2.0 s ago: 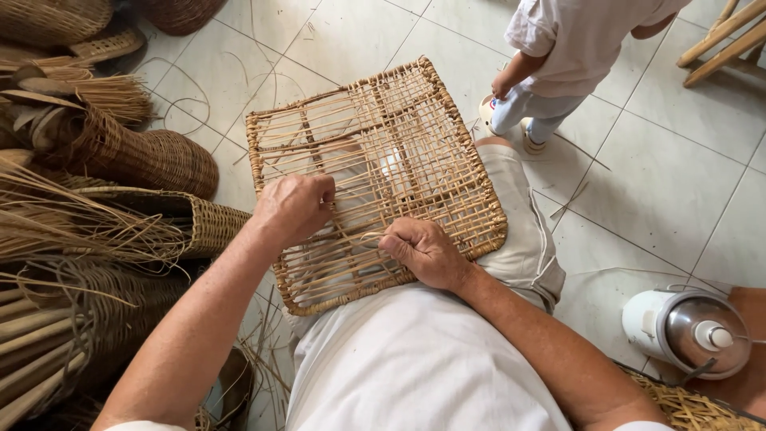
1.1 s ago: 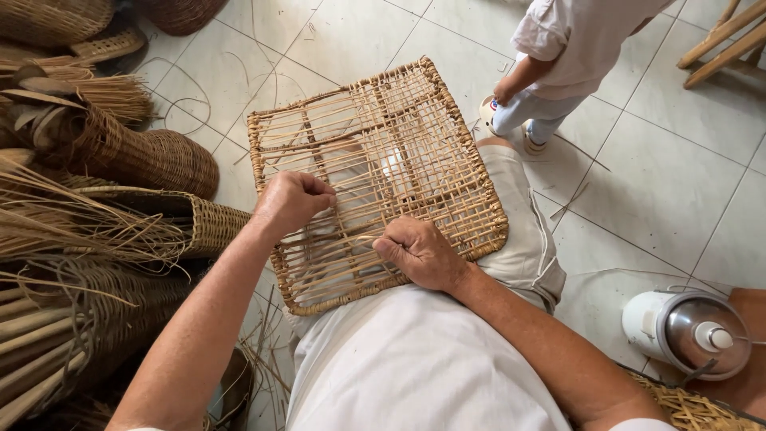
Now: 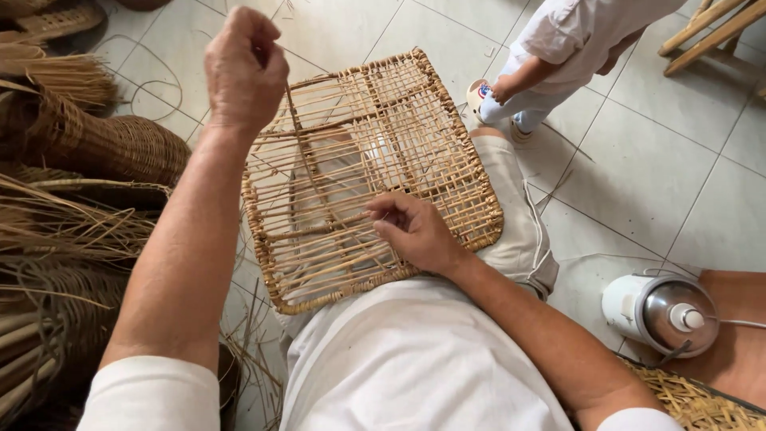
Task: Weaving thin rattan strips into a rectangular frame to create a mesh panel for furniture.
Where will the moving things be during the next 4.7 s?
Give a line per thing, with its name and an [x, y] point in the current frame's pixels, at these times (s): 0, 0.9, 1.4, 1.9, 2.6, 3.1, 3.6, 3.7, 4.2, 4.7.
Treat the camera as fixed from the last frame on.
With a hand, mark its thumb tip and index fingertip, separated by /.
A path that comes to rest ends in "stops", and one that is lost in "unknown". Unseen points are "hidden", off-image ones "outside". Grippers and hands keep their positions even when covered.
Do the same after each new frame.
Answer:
rectangular woven rattan panel: [366, 181] [352, 174] stops
left hand: [266, 52]/[273, 41] [350, 223]/[334, 199] [362, 272]/[357, 258] [370, 261]/[367, 258] [375, 250]/[369, 246] [361, 250]/[360, 244] [359, 241]/[354, 240] [360, 242]/[356, 239] [359, 248]/[363, 234] [356, 236]/[349, 237]
right hand: [380, 230]/[367, 210] [358, 241]/[366, 208] [382, 260]/[379, 216] [379, 256]/[376, 215] [387, 272]/[383, 215] [394, 270]/[382, 217] [365, 231]/[377, 209] [368, 230]/[377, 209] [379, 228]/[379, 211] [381, 226]/[378, 221]

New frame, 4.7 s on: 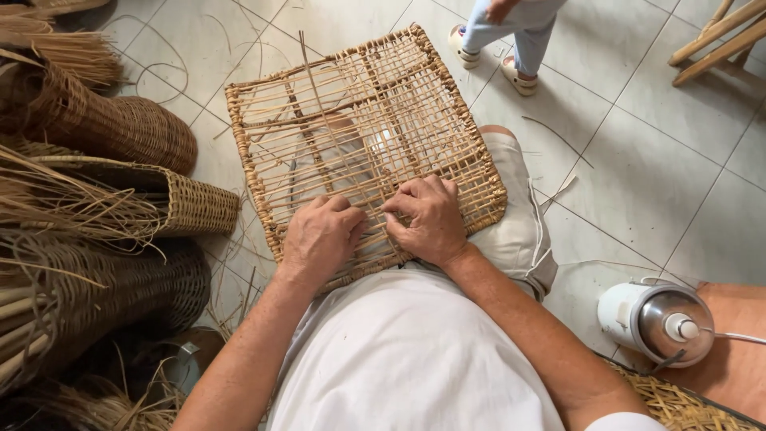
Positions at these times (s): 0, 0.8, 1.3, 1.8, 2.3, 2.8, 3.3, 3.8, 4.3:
thin rattan strip: [335, 146] [330, 133] [325, 137] [325, 133] [330, 132] [329, 132] [342, 132] stops
left hand: [363, 226]/[356, 227] [352, 194]/[350, 187] [362, 198]/[361, 191] [366, 195]/[363, 187] [342, 191]/[341, 185] [347, 193]/[346, 190] [364, 195]/[359, 189] [346, 182]/[345, 177] [347, 185]/[344, 181]
right hand: [389, 218]/[387, 212] [378, 218]/[389, 212] [379, 217]/[389, 213] [378, 213]/[390, 213] [381, 199]/[385, 197] [377, 194]/[376, 187] [375, 195]/[381, 193] [380, 193]/[382, 191] [381, 191]/[367, 171]

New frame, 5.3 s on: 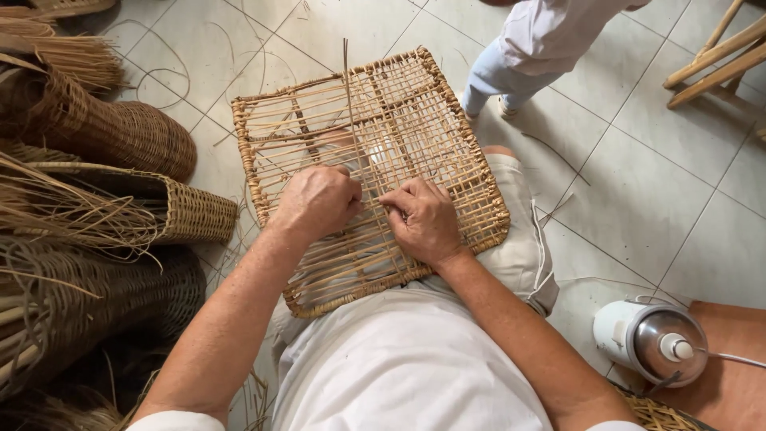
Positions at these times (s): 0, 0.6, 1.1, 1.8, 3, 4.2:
rectangular woven rattan panel: [367, 181] [367, 184] [367, 181] [369, 180] [368, 178] [376, 150]
thin rattan strip: [357, 146] [356, 146] [356, 144] [360, 144] [359, 144] [337, 135]
left hand: [354, 202]/[347, 203] [353, 209]/[350, 204] [354, 211]/[351, 208] [354, 207]/[350, 204] [391, 216]/[391, 193] [378, 214]/[375, 188]
right hand: [391, 208]/[382, 204] [419, 194]/[407, 186] [401, 209]/[384, 195] [423, 194]/[403, 181] [463, 163]/[481, 131] [470, 160]/[473, 84]

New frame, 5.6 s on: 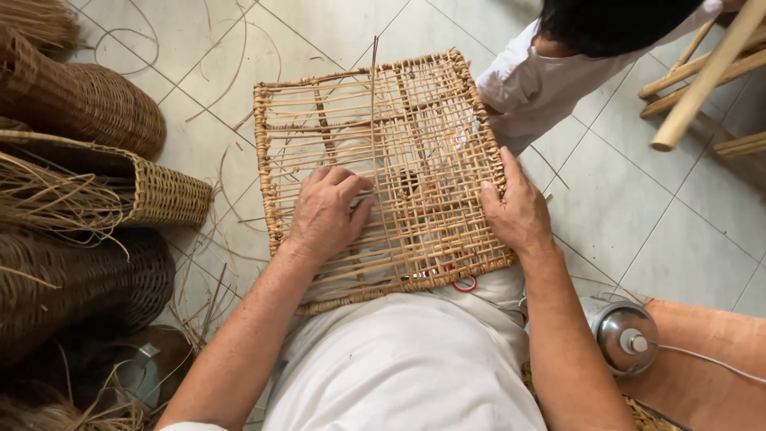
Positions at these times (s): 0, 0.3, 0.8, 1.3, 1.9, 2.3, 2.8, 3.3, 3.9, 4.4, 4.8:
thin rattan strip: [373, 144] [374, 143] [371, 146] [371, 145] [371, 142] [371, 142] [367, 142] [373, 142] [373, 144] [371, 141] [360, 134]
left hand: [373, 201]/[369, 187] [370, 200]/[369, 189] [369, 198]/[368, 189] [370, 198]/[365, 195] [370, 195]/[363, 196] [371, 198]/[364, 198] [364, 200]/[363, 198] [365, 200]/[365, 195] [352, 163]/[359, 160] [355, 117]/[361, 117] [341, 81]/[340, 74]
right hand: [487, 186]/[502, 149] [489, 187]/[506, 148] [460, 180]/[458, 143] [403, 194]/[395, 185] [406, 197]/[399, 196] [404, 196]/[400, 200] [415, 198]/[397, 190] [413, 194]/[398, 189] [427, 181]/[409, 178] [443, 175]/[427, 173] [432, 178]/[419, 175]

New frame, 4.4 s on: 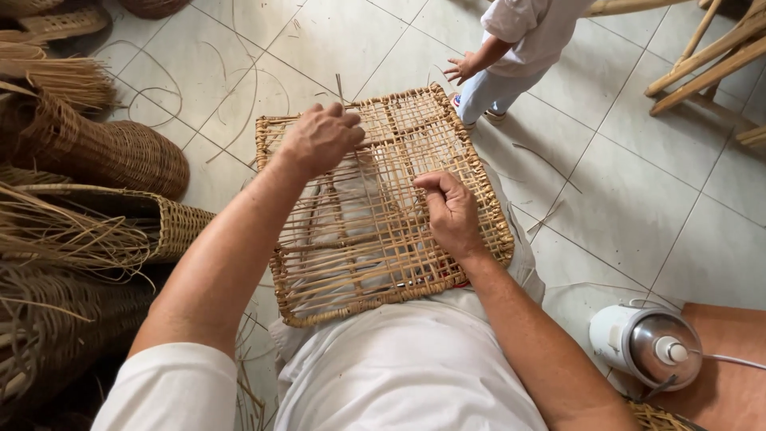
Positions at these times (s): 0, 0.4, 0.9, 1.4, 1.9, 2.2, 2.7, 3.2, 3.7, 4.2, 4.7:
thin rattan strip: [363, 162] [351, 156] [357, 167] [348, 186] [349, 196] [348, 195] [348, 191] [350, 190] [345, 191] [352, 195] [356, 200]
left hand: [345, 141]/[351, 141] [327, 110]/[327, 104] [351, 131]/[360, 122] [319, 201]/[324, 196] [315, 207]/[319, 208] [318, 204]/[314, 205] [324, 204]/[322, 199] [336, 196]/[334, 183] [319, 197]/[325, 197] [315, 202]/[317, 205] [326, 212]/[324, 204]
right hand: [428, 188]/[413, 188] [419, 192]/[405, 190] [353, 145]/[342, 144] [364, 169]/[371, 183] [375, 179]/[381, 189] [368, 188]/[375, 196] [368, 186]/[372, 195] [365, 191]/[370, 200] [365, 191]/[370, 199] [379, 188]/[386, 194] [380, 188]/[387, 196]

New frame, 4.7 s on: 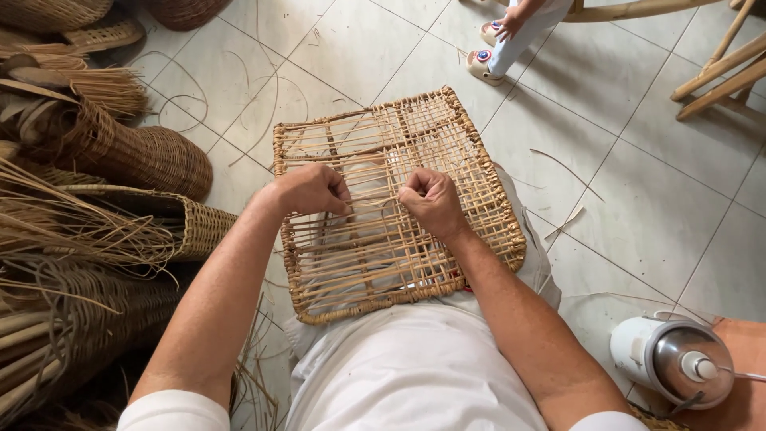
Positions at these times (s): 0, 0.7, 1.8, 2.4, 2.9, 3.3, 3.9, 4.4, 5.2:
left hand: [347, 216]/[345, 207] [352, 207]/[347, 206] [352, 208]/[346, 206] [350, 209]/[343, 208] [341, 208]/[341, 209] [351, 210]/[347, 209] [345, 216]/[344, 209] [336, 196]/[332, 200] [335, 197]/[335, 197]
right hand: [400, 193]/[407, 201] [399, 193]/[404, 201] [391, 197]/[399, 206] [381, 213]/[386, 216] [380, 216]/[387, 222] [381, 217]/[397, 224] [379, 218]/[397, 226] [380, 211]/[389, 217] [382, 229]/[398, 232]

